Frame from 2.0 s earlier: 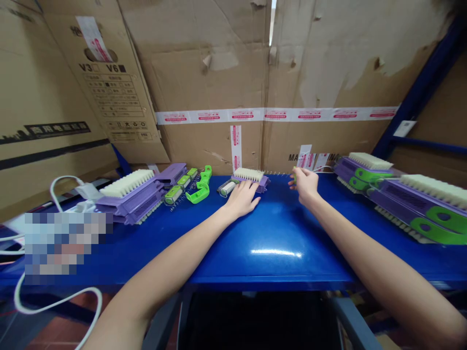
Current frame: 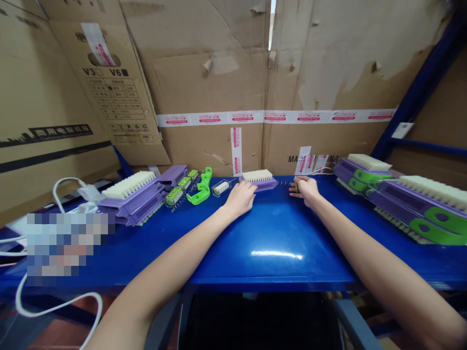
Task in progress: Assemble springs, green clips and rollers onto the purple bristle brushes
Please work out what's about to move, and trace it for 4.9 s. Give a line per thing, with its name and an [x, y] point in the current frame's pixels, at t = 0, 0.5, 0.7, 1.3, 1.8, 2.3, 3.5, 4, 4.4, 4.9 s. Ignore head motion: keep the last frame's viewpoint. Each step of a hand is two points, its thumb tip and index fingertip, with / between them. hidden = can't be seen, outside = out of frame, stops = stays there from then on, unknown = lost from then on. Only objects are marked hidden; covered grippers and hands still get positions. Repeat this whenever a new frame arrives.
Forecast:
purple bristle brush: [259, 180] [259, 188] [257, 188] [263, 187] [266, 184] [264, 182] [262, 181] [269, 180] stops
green clip with spring: [296, 187] [291, 186] [291, 187] [285, 184] [281, 172] [278, 167] [266, 163] [272, 163] stops
left hand: [255, 195]/[257, 191] [260, 200]/[250, 177] [256, 197]/[249, 182] [261, 201]/[253, 184] [263, 199]/[256, 184] [262, 197]/[253, 182] [270, 203]/[252, 172] [259, 201]/[255, 176] [231, 186]/[229, 182] [231, 172]/[225, 171]
right hand: [294, 180]/[294, 178] [288, 181]/[286, 181] [287, 182]/[285, 181] [282, 178]/[280, 175] [280, 171]/[280, 170] [279, 170]/[280, 168] [273, 174]/[278, 159] [263, 190]/[275, 164] stops

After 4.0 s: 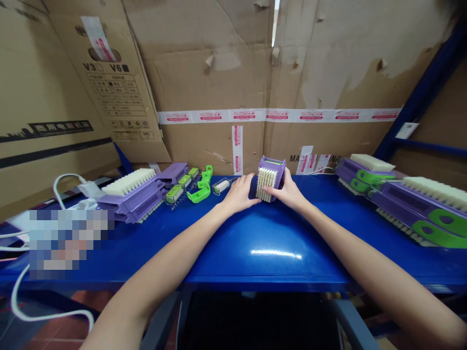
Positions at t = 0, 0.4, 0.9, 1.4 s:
small white roller: [222, 186] [222, 186] [222, 186] [247, 190]
left hand: [260, 200]/[256, 175] [232, 185]/[230, 181] [231, 170]/[225, 169] [256, 198]/[251, 189]

